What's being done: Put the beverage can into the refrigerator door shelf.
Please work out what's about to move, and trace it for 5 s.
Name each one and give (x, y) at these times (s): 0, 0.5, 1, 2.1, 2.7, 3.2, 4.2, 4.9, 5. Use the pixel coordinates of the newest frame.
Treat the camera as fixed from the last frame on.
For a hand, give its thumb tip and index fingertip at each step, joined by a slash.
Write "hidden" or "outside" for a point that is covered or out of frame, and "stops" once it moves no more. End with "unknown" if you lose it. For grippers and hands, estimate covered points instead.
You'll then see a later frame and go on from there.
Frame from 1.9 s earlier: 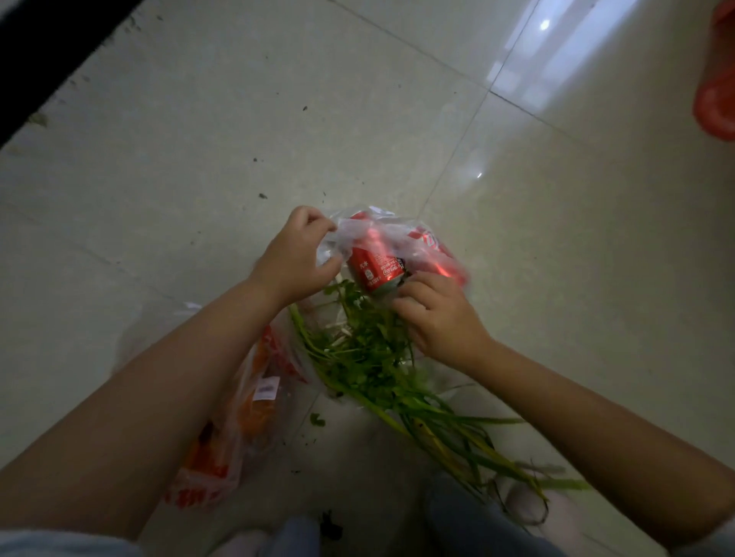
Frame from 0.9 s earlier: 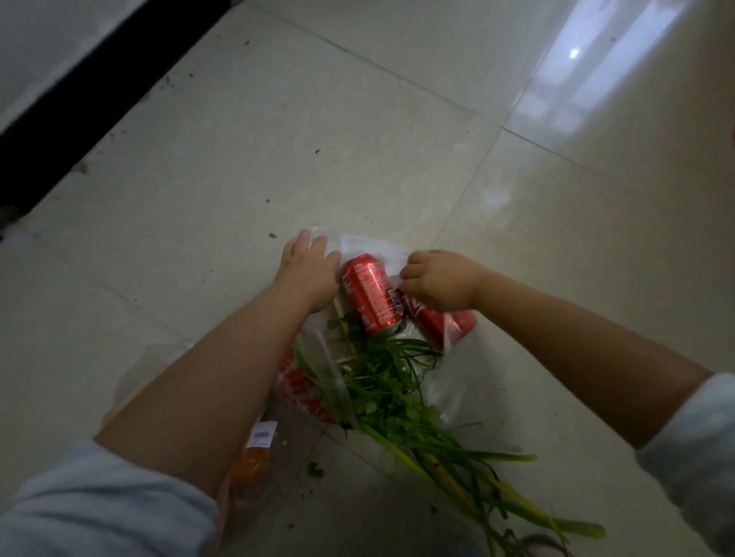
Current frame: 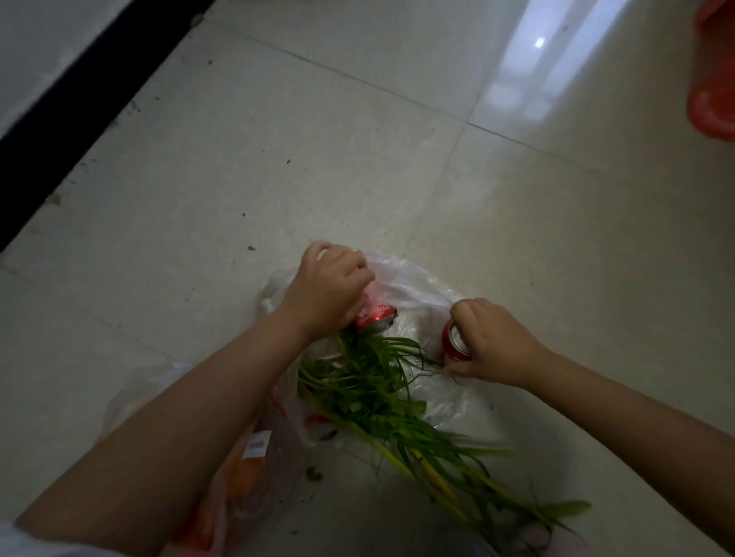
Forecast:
red Coca-Cola can: (373, 310) (373, 310) (373, 310) (394, 330) (405, 350) (398, 327) hidden hidden hidden
red Coca-Cola can: (457, 341) (450, 331) (434, 325) (444, 330) (459, 336) (478, 330) hidden hidden hidden
white plastic bag with red print: (373, 339) (367, 335) (356, 318) (383, 348) stops
left hand: (360, 296)/(358, 291) (336, 287)/(352, 271) (324, 246)/(320, 240) (386, 308)/(379, 302) (408, 348)/(410, 311) (409, 336)/(396, 284) unknown
right hand: (449, 383)/(456, 335) (448, 379)/(449, 324) (434, 392)/(441, 337) (423, 332)/(440, 295) (443, 347)/(447, 297) (465, 351)/(469, 290) unknown

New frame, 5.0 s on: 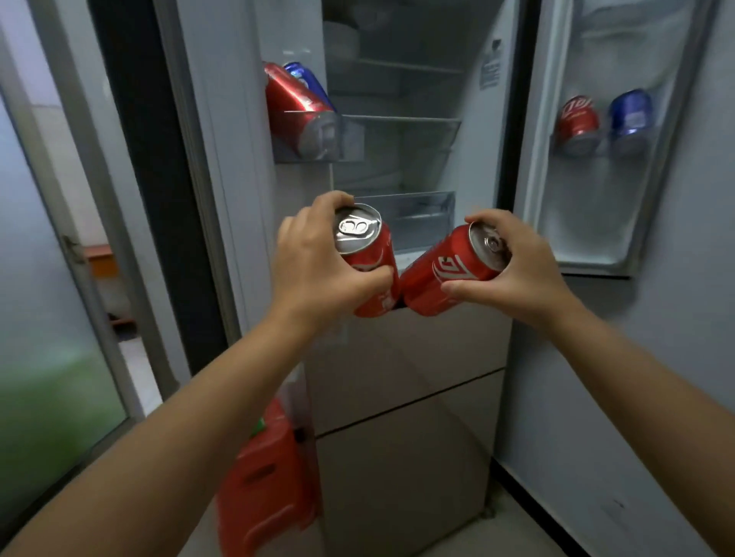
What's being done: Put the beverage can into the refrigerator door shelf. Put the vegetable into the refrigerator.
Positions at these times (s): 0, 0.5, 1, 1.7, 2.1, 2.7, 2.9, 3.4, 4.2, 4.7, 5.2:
red Coca-Cola can: (366, 258) (351, 225) (344, 248) (315, 288) (322, 277) (322, 277) (322, 277) (322, 277) (322, 277) (322, 277) hidden
red Coca-Cola can: (452, 268) (397, 212) (362, 228) (328, 274) (345, 274) hidden hidden hidden hidden hidden hidden
left hand: (395, 270)/(354, 203) (379, 218)/(334, 179) (352, 235)/(308, 207) (315, 260)/(283, 262) (311, 266)/(284, 263) outside outside outside outside outside outside
right hand: (440, 285)/(456, 218) (393, 224)/(396, 177) (367, 238)/(345, 192) (325, 257)/(303, 246) (338, 255)/(320, 256) outside outside outside outside outside outside

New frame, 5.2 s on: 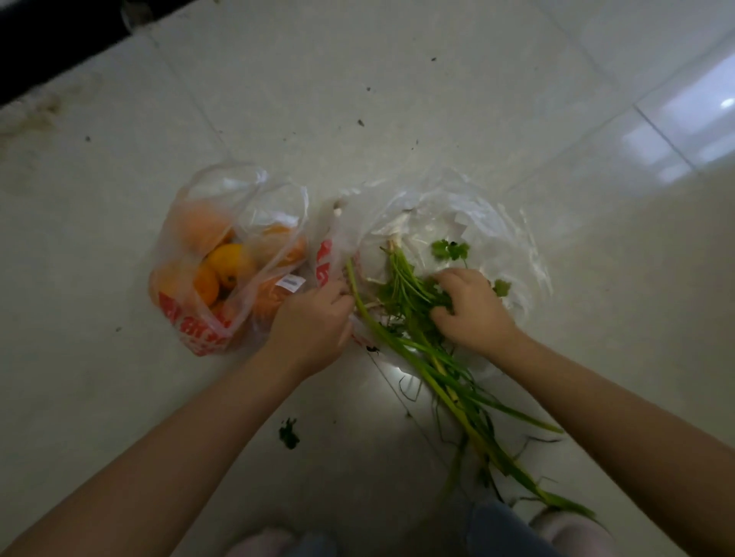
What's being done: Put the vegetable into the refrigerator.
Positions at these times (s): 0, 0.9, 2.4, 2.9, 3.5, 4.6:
white plastic bag with red print: (431, 258) (451, 262) stops
bunch of leafy cilantro: (416, 304) (428, 375) (326, 338) (353, 305) (407, 396) hidden
thick garlic sprout stalks: (448, 385) (448, 385) (427, 341) (497, 304) (686, 263) hidden
left hand: (343, 319)/(337, 325) (396, 319)/(394, 328) (337, 228)/(342, 228) (345, 193)/(351, 215) (406, 183)/(406, 200) unknown
right hand: (425, 306)/(429, 276) (459, 362)/(455, 339) (384, 311)/(405, 268) (460, 290)/(464, 297) outside unknown

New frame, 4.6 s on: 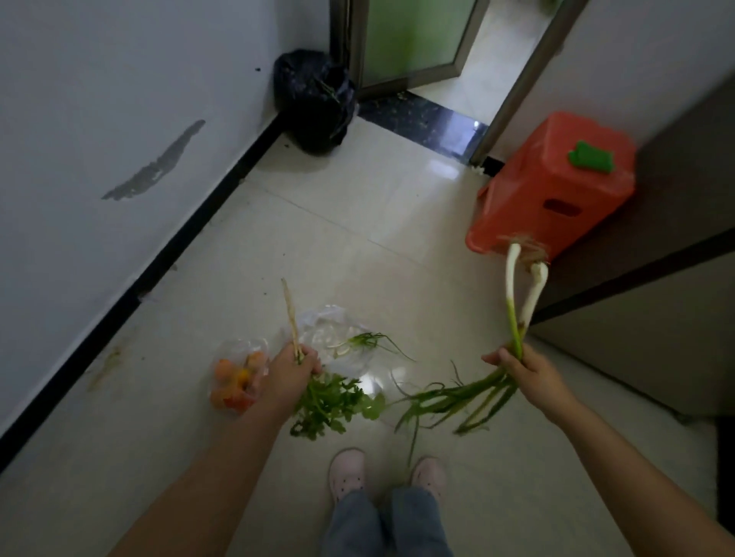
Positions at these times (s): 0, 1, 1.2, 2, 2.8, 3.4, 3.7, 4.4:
bunch of leafy cilantro: (324, 396) (472, 483) (444, 522) (368, 395) (383, 347) (540, 341) outside hidden
thick garlic sprout stalks: (511, 356) outside outside (490, 366) (456, 312) outside outside hidden
left hand: (311, 353)/(315, 362) (530, 424)/(521, 427) (511, 459)/(476, 449) (354, 356)/(343, 362) (359, 334)/(363, 328) (587, 316)/(590, 311) outside unknown
right hand: (496, 352)/(486, 359) outside outside (479, 359)/(489, 375) (442, 304)/(447, 309) outside/(730, 388) outside unknown

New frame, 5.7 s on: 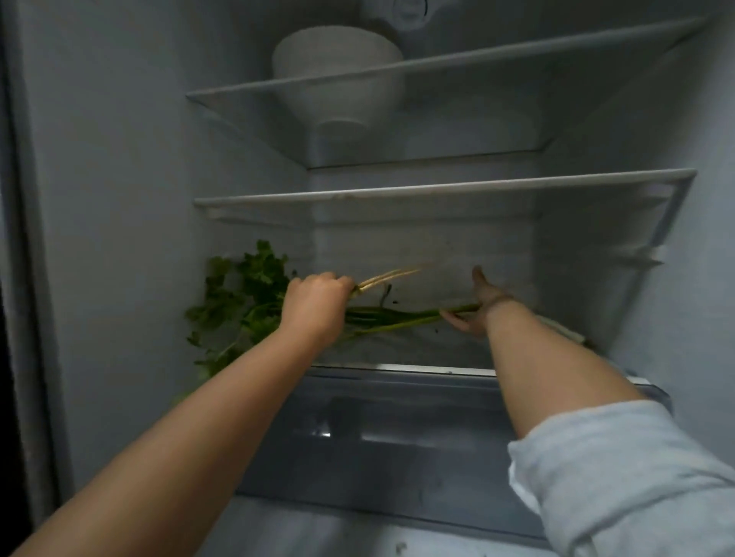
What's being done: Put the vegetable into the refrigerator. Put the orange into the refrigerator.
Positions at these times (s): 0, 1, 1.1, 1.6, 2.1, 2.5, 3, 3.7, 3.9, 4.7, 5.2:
bunch of leafy cilantro: (258, 301) (361, 317) (361, 317) (361, 317) (361, 317) (361, 317) hidden hidden hidden hidden hidden
thick garlic sprout stalks: (459, 312) (488, 323) (488, 323) (488, 323) (488, 323) (488, 323) hidden hidden hidden hidden hidden
clear refrigerator drawer: (413, 448) (413, 448) (406, 441) (419, 534) outside hidden hidden hidden hidden hidden hidden
left hand: (336, 294)/(349, 283) (375, 345)/(367, 352) (361, 348)/(344, 364) (274, 442)/(254, 447) outside/(209, 463) unknown
right hand: (466, 264)/(456, 290) (469, 406)/(492, 391) (466, 407)/(494, 390) (499, 535)/(538, 481) outside/(608, 553) unknown

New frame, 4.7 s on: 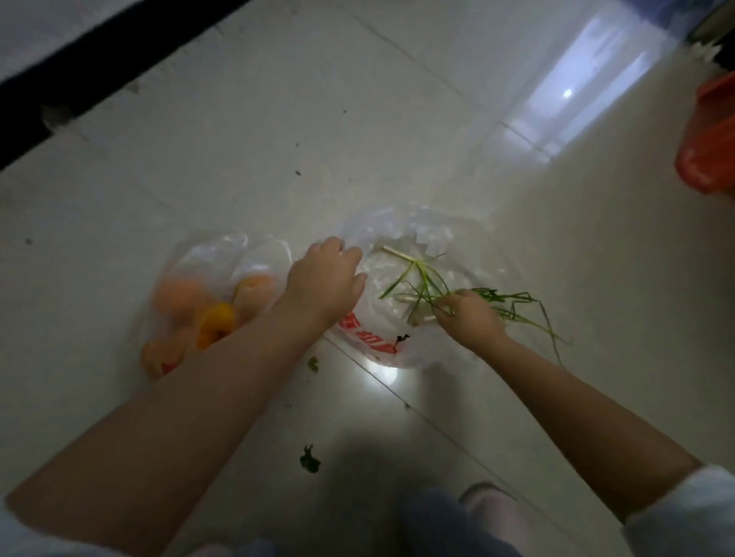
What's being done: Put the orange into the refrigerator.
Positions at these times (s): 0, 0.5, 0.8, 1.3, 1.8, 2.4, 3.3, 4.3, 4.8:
white plastic bag with red print: (419, 287) (416, 294) (423, 303) (418, 304) (413, 306) (393, 296) (408, 245) stops
bunch of thin scallions: (454, 295) (465, 309) (466, 313) (463, 322) (476, 328) (466, 308) (354, 307) (319, 313) (318, 346)
clear plastic bag of oranges: (212, 304) (212, 304) (212, 304) (212, 304) (212, 304) (212, 304) (229, 318) (210, 328) (214, 338)
left hand: (362, 268)/(352, 254) (366, 265)/(348, 257) (365, 282)/(386, 252) (354, 275)/(364, 262) (358, 279)/(363, 268) (326, 248)/(314, 235) (207, 278)/(220, 270) (123, 340)/(120, 343) (160, 348)/(172, 343)
right hand: (435, 309)/(436, 306) (419, 301)/(431, 305) (437, 298)/(434, 284) (490, 350)/(482, 334) (430, 319)/(424, 296) (428, 296)/(441, 300) (333, 262)/(332, 275) (257, 322)/(248, 306) (268, 369)/(235, 357)

